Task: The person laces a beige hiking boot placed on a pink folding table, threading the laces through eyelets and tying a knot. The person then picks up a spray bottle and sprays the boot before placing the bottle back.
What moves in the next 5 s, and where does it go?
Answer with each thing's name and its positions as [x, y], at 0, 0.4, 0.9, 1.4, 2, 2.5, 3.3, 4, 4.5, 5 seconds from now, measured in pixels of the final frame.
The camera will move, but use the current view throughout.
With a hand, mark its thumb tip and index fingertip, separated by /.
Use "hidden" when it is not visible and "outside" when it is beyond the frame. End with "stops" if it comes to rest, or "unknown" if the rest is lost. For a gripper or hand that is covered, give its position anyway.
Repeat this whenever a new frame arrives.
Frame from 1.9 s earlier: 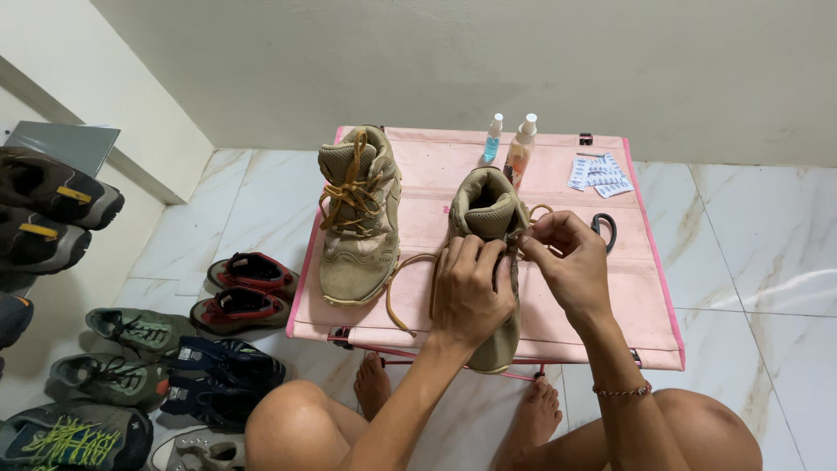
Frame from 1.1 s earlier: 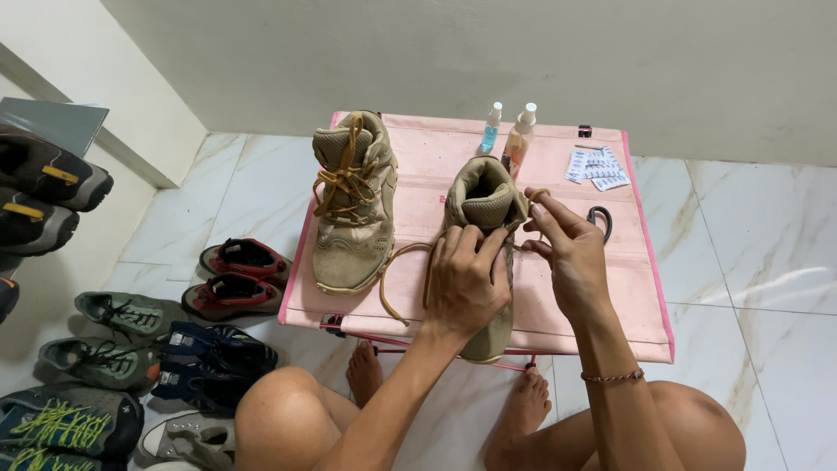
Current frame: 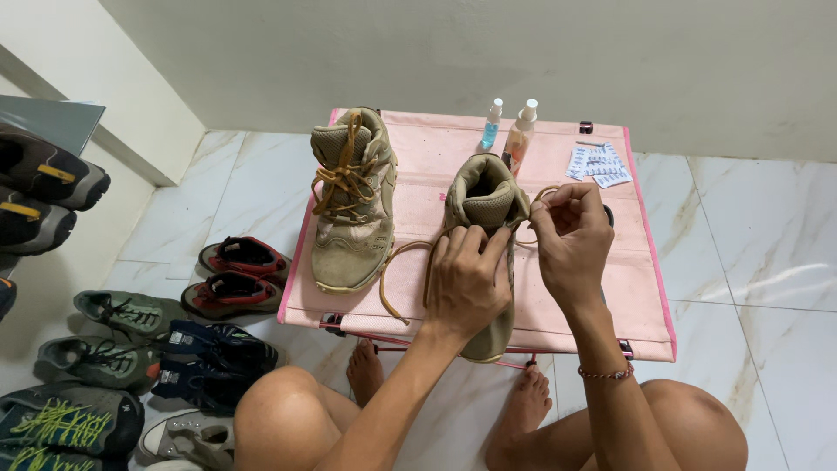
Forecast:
mustard-yellow shoelace: [518, 233] [516, 229] [516, 228] [496, 263] [489, 246] [487, 248] [493, 243] [507, 239] [496, 250] [489, 258]
left hand: [503, 251]/[510, 231] [512, 248]/[512, 232] [508, 230]/[513, 225] [540, 215]/[525, 193] [532, 179]/[537, 199] [544, 203]/[538, 206] [502, 121]/[515, 131] [574, 275]/[579, 287] [559, 258]/[583, 250] [463, 250]/[473, 259]
right hand: [537, 201]/[549, 201] [536, 214]/[538, 204] [514, 226]/[520, 229] [509, 233]/[523, 221] [524, 215]/[527, 200] [513, 226]/[512, 227] [509, 228]/[519, 222] [528, 224]/[518, 217] [540, 346]/[536, 357] [499, 291]/[493, 292]

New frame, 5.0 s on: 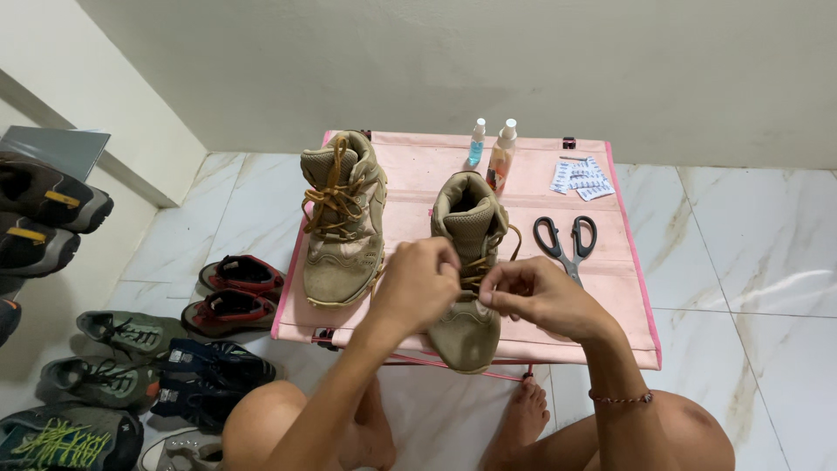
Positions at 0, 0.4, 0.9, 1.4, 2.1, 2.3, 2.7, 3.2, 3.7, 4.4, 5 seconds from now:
beige hiking boot: [467, 268] [461, 266] [460, 265] [467, 292] [462, 284] [465, 277] stops
mustard-yellow shoelace: [473, 270] [460, 258] [440, 245] [490, 258] [451, 262] [457, 267] [492, 255] [487, 242] [482, 235] stops
left hand: [448, 263]/[458, 272] [436, 242]/[443, 244] [432, 235]/[436, 237] [475, 250]/[465, 257] [446, 238]/[440, 215] [454, 245]/[443, 217] [479, 275]/[479, 315] [447, 232]/[462, 234] [461, 272]/[481, 255] [466, 238]/[475, 236] [469, 213]/[460, 217]
right hand: [484, 302]/[478, 302] [447, 266]/[470, 245] [443, 234]/[452, 229] [489, 223]/[481, 238] [466, 281]/[462, 279] [429, 309]/[459, 320] [494, 235]/[478, 255] [504, 238]/[504, 258] [473, 262]/[469, 259] [478, 245]/[472, 236] [489, 237]/[477, 227]

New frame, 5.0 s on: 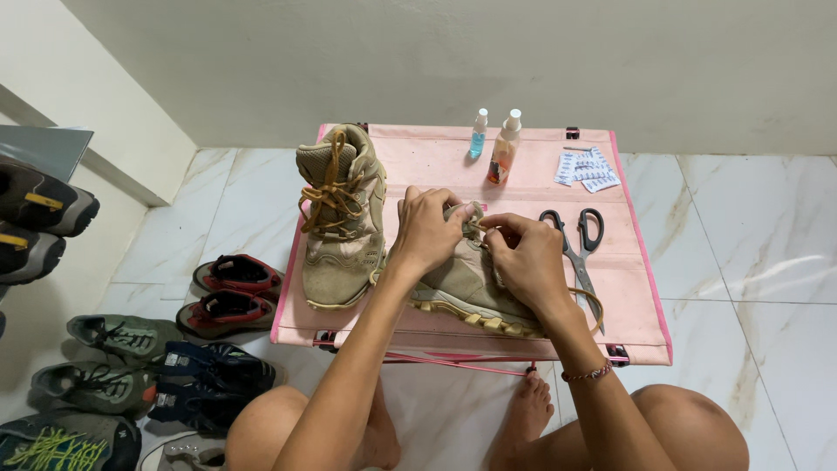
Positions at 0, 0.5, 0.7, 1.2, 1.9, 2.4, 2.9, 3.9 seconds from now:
left hand: [471, 208]/[461, 212] [462, 203]/[460, 213] [464, 203]/[460, 214] [462, 204]/[460, 212] [465, 208]/[463, 218] [457, 209]/[461, 221] [459, 209]/[462, 216] [457, 221]/[461, 212]
right hand: [493, 233]/[480, 223] [478, 228]/[478, 230] [476, 227]/[476, 231] [473, 230]/[471, 227] [463, 229]/[473, 213] [466, 228]/[474, 229] [565, 157]/[555, 173] [475, 210]/[478, 209]

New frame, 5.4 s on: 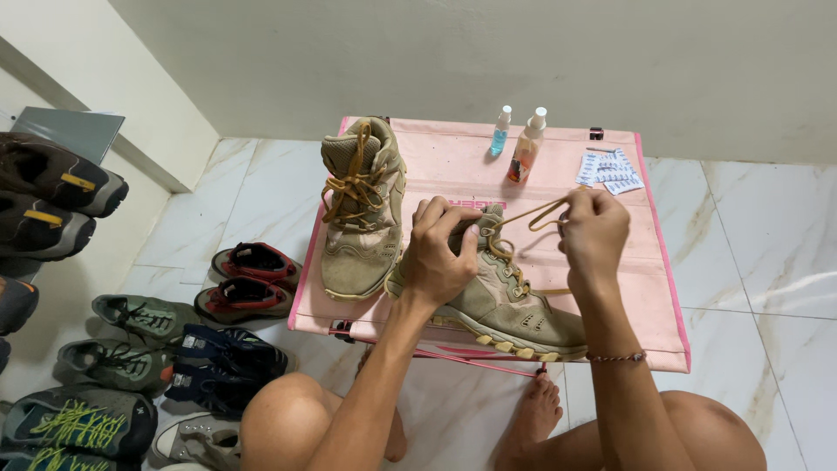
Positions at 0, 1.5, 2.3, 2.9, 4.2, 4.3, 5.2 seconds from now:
beige hiking boot: [487, 290] [492, 288] [493, 259] [477, 260] [512, 262] stops
mustard-yellow shoelace: [502, 243] [507, 241] [504, 235] [493, 238] [492, 229] [480, 235] [481, 240]
left hand: [472, 230]/[480, 218] [480, 232]/[479, 219] [463, 194]/[470, 185] [487, 213]/[478, 196] [483, 227]/[486, 232] [453, 204]/[462, 218] [476, 249]/[478, 274]
right hand: [573, 197]/[565, 205] [503, 226]/[498, 240] [512, 256]/[530, 206] [515, 227]/[523, 206] [523, 219]/[521, 201] [534, 213]/[524, 208] [483, 254]/[476, 252]

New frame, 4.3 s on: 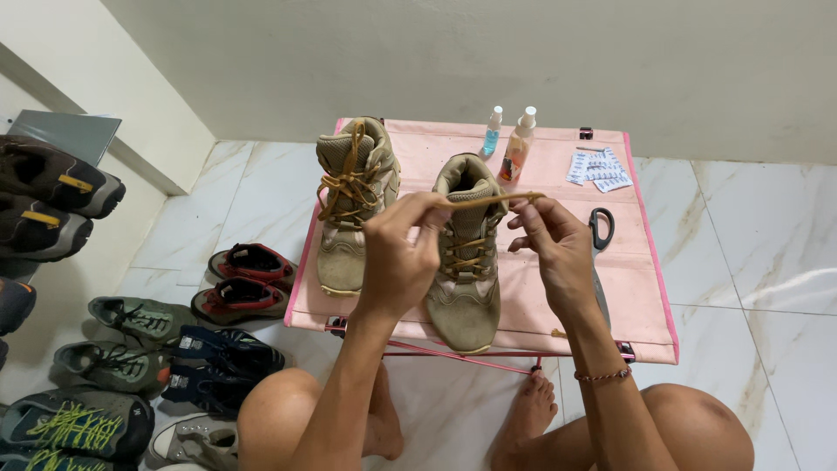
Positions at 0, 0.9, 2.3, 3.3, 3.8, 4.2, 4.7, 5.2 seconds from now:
beige hiking boot: [464, 256] [464, 256] [464, 256] [464, 256] [464, 256] [464, 256] [501, 259] [503, 257]
mustard-yellow shoelace: [471, 230] [470, 234] [509, 248] [508, 250] [504, 251] [505, 241] [504, 256] [504, 255]
left hand: [443, 199]/[452, 213] [465, 241]/[468, 266] [469, 220]/[480, 219] [378, 187]/[384, 172] [477, 228]/[482, 209] [505, 319]/[521, 295] [485, 231]/[474, 212] [468, 222]/[475, 231]
right hand: [523, 208]/[513, 204] [474, 249]/[467, 247] [579, 216]/[558, 213] [623, 214]/[618, 193] [552, 211]/[542, 204] [505, 257]/[486, 237] [523, 254]/[524, 264] [557, 267]/[561, 255]

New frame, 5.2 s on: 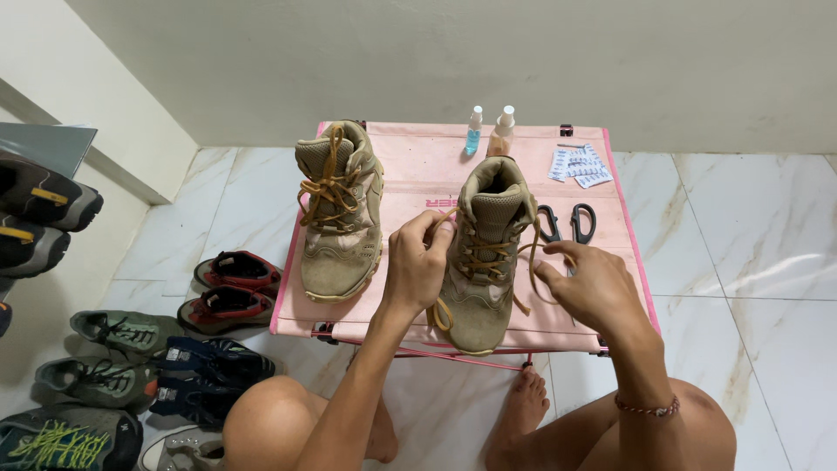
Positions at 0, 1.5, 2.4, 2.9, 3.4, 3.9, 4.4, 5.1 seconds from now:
mustard-yellow shoelace: [487, 254] [489, 243] [495, 245] [490, 255] [489, 248] [481, 241] [477, 245] [480, 230]
left hand: [449, 222]/[457, 231] [497, 247]/[495, 236] [490, 236]/[490, 226] [475, 269]/[486, 250] [478, 246]/[479, 248] [432, 232]/[447, 230] [373, 285]/[387, 235] [412, 226]/[432, 225]
right hand: [540, 264]/[544, 252] [493, 242]/[482, 238] [493, 261]/[491, 255] [494, 258]/[487, 252] [500, 254]/[485, 245] [508, 248]/[493, 242] [509, 247]/[494, 245] [574, 247]/[564, 278]

